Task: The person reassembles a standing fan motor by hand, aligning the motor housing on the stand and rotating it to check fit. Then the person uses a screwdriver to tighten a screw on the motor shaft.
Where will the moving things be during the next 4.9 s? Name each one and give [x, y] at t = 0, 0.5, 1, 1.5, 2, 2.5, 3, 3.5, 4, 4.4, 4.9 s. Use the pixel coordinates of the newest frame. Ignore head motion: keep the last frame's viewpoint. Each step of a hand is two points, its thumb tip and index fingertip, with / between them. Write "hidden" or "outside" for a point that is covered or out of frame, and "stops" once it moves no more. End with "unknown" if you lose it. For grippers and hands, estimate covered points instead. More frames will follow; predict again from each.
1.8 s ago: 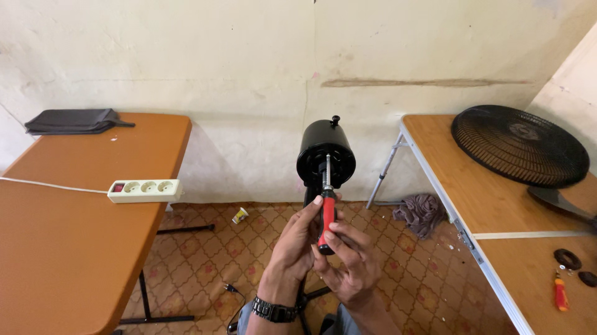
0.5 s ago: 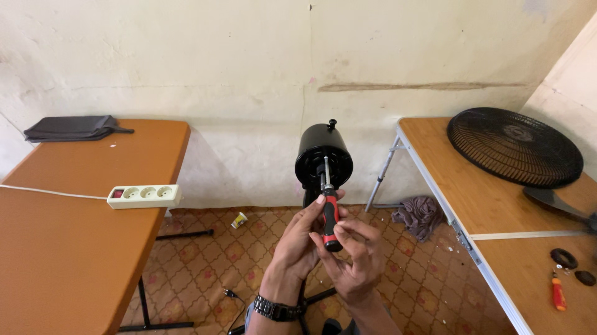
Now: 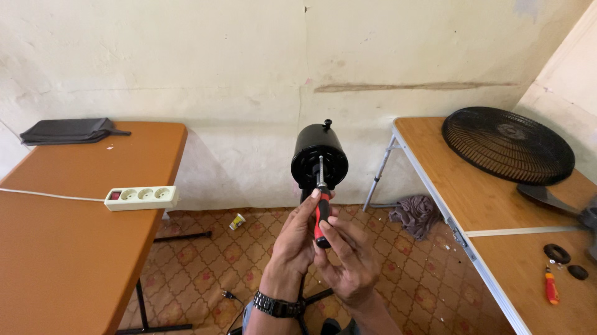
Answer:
left hand: [312, 192]/[332, 195] [313, 194]/[338, 193] [314, 199]/[338, 194] [313, 197]/[333, 197] [311, 196]/[333, 196] [313, 200]/[338, 195] [314, 198]/[331, 200] [320, 197]/[335, 199] [296, 179]/[297, 181] [315, 164]/[320, 134] [316, 157]/[316, 137]
right hand: [316, 242]/[325, 223] [315, 239]/[335, 225] [312, 238]/[341, 231] [313, 243]/[326, 228] [312, 244]/[323, 227] [311, 243]/[329, 229] [307, 247]/[324, 230] [316, 240]/[325, 224] [326, 226]/[338, 203] [322, 222]/[329, 206] [322, 225]/[329, 214]

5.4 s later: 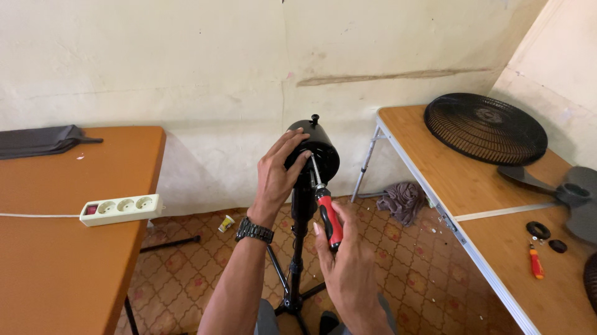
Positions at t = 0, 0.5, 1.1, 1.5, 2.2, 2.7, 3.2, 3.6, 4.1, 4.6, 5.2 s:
right hand: [318, 228]/[338, 204] [330, 219]/[335, 202] [334, 208]/[312, 209] [334, 207]/[305, 206] [330, 203]/[318, 214] [332, 203]/[312, 217] [331, 205]/[313, 212] [328, 199]/[318, 213] [329, 202]/[308, 211] [324, 199]/[316, 211] [326, 201]/[308, 211]

